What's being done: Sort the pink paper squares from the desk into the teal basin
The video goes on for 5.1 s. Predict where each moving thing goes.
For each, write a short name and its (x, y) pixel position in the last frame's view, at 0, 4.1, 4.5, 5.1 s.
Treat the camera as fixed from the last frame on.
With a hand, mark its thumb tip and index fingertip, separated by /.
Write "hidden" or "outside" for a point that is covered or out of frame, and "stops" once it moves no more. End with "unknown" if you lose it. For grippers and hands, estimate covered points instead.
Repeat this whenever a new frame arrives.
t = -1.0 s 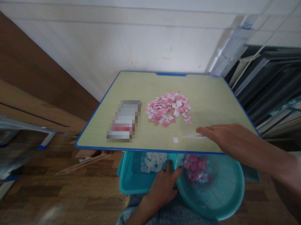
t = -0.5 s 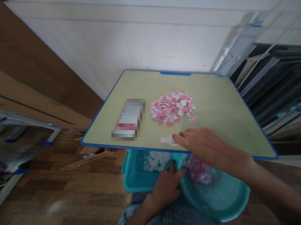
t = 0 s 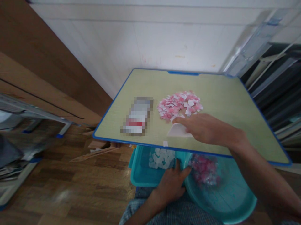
white scraper card: (179, 131) (213, 132) (217, 131) (215, 128)
right hand: (189, 130)/(174, 123) (230, 136)/(211, 132) (234, 134)/(216, 131) (232, 132)/(216, 131)

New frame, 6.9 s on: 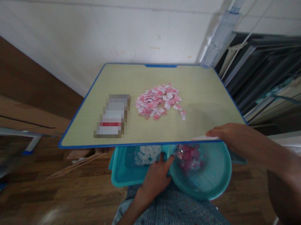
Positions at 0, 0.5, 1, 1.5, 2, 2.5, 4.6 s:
white scraper card: hidden hidden (197, 121) (190, 121) (185, 124) (192, 136) hidden
small white paper piece: (183, 117) (183, 117) (184, 118) (174, 133) (174, 133) (179, 137) hidden

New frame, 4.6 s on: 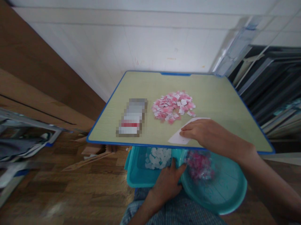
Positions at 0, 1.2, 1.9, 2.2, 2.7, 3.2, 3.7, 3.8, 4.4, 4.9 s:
white scraper card: hidden (222, 127) (221, 120) (218, 126) (201, 133) (213, 115) (210, 132) (213, 136) (214, 145) (218, 149)
small white paper square: hidden (217, 119) (208, 123) (206, 126) (188, 133) (177, 136) stops
small pink paper square: hidden (203, 118) (203, 118) (203, 118) (203, 118) (203, 118) (202, 135) (204, 141) hidden hidden

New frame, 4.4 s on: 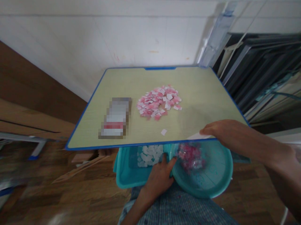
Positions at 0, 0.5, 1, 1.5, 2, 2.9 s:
white scraper card: (199, 136) (203, 140) (190, 110) (185, 109) (186, 112) (191, 115)
small white paper square: hidden hidden (175, 108) (175, 108) (173, 115) (178, 118)
small pink paper square: hidden hidden hidden hidden (176, 116) (182, 123)
right hand: (211, 138)/(204, 140) (214, 148)/(208, 150) (202, 109)/(193, 110) (200, 107)/(189, 108) (199, 109)/(188, 111) (207, 111)/(197, 115)

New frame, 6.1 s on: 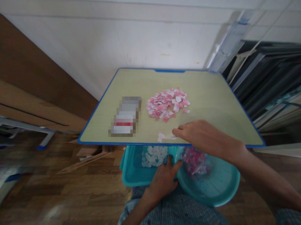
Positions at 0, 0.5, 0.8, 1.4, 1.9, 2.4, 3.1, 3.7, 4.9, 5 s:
white scraper card: (170, 137) (180, 124) (174, 132) (177, 126) (200, 111) (202, 114) (164, 135) (172, 131) (175, 121) (177, 118)
small white paper square: (160, 138) (158, 140) (154, 146) hidden hidden hidden hidden hidden hidden hidden
small white paper square: (162, 135) (160, 136) (156, 144) hidden hidden hidden hidden hidden hidden hidden
small white paper square: (187, 111) hidden hidden hidden (187, 111) (190, 120) (155, 139) (152, 144) hidden hidden
right hand: (182, 137)/(179, 140) (177, 121)/(165, 114) (171, 128)/(157, 119) (179, 123)/(167, 116) (208, 110)/(200, 113) (213, 113)/(203, 116) (175, 130)/(167, 133) (171, 127)/(155, 121) (185, 116)/(177, 119) (187, 114)/(177, 117)

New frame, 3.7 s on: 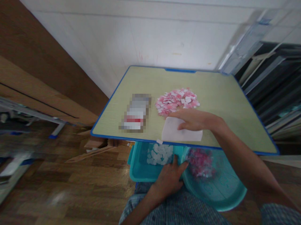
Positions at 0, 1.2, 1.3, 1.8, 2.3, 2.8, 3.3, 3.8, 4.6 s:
white scraper card: (181, 131) (185, 121) (187, 118) (186, 122) (193, 117) (204, 116) (204, 112) (191, 118) (193, 116)
small pink paper square: (175, 118) (175, 118) (176, 120) (181, 126) stops
right hand: (180, 127)/(164, 119) (196, 117)/(186, 119) (197, 114)/(186, 117) (196, 117)/(186, 119) (207, 115)/(195, 116) (218, 115)/(204, 116) (219, 110)/(206, 112) (203, 115)/(194, 116) (203, 112)/(193, 114)

